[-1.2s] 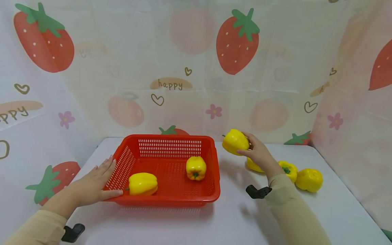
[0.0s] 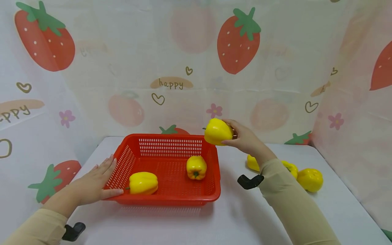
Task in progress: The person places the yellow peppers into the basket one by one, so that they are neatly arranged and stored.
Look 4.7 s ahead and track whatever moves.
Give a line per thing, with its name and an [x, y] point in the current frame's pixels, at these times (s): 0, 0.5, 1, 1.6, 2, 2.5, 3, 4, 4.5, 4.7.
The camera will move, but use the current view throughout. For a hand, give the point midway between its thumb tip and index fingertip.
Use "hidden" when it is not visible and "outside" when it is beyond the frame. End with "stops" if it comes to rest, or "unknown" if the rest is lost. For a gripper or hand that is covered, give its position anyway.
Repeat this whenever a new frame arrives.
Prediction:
yellow bell pepper: [218, 132] [203, 133] [189, 137] [180, 138] [176, 140] [174, 143] [166, 169] stops
right hand: [217, 131] [202, 131] [189, 135] [181, 136] [176, 137] [175, 139] [176, 141] [185, 138] [196, 135] [201, 135]

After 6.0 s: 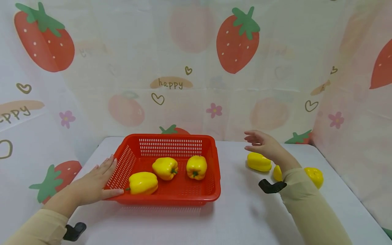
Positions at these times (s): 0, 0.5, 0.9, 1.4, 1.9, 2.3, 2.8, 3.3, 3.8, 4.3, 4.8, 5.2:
yellow bell pepper: [259, 161] [259, 161] [259, 161] [259, 161] [259, 161] [259, 161] [259, 161] [256, 160] [250, 163] [247, 165] stops
right hand: [238, 139] [247, 141] [252, 143] [253, 146] [254, 148] [254, 149] [255, 150] [253, 152] [248, 154] [244, 156] [242, 159] [241, 160]

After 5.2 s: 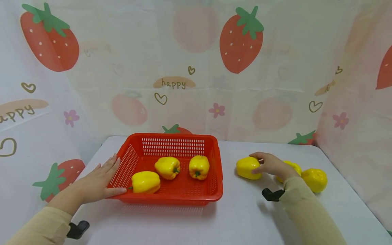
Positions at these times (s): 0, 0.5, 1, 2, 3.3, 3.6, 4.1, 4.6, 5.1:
yellow bell pepper: [249, 167] [249, 161] [247, 152] [231, 139] [198, 157] [196, 162] [194, 166] [195, 185] [195, 185]
right hand: [243, 160] [244, 154] [242, 147] [226, 135] [196, 152] [194, 156] [192, 159] [192, 159] [195, 154]

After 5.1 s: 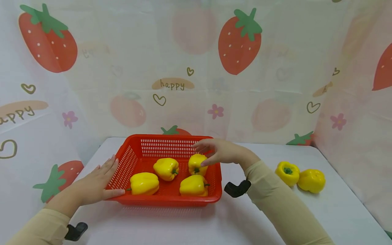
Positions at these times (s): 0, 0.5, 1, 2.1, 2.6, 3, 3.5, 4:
right hand: [194, 155] [204, 151] [219, 147] [266, 147] [295, 153] [306, 159] [307, 163] [305, 169]

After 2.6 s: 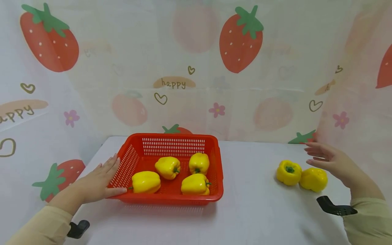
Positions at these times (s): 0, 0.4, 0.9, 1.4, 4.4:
yellow bell pepper: [314, 180] [314, 180] [314, 180] [313, 180] [311, 157]
right hand: [297, 151] [308, 158] [309, 162] [307, 168] [303, 152]

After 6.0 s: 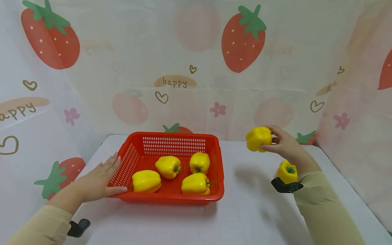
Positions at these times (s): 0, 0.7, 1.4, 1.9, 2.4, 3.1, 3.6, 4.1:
yellow bell pepper: [259, 139] [240, 135] [215, 141] [200, 145] [192, 148] [164, 182] stops
right hand: [253, 136] [235, 133] [211, 138] [198, 141] [190, 144] [189, 145] [190, 144] [198, 141]

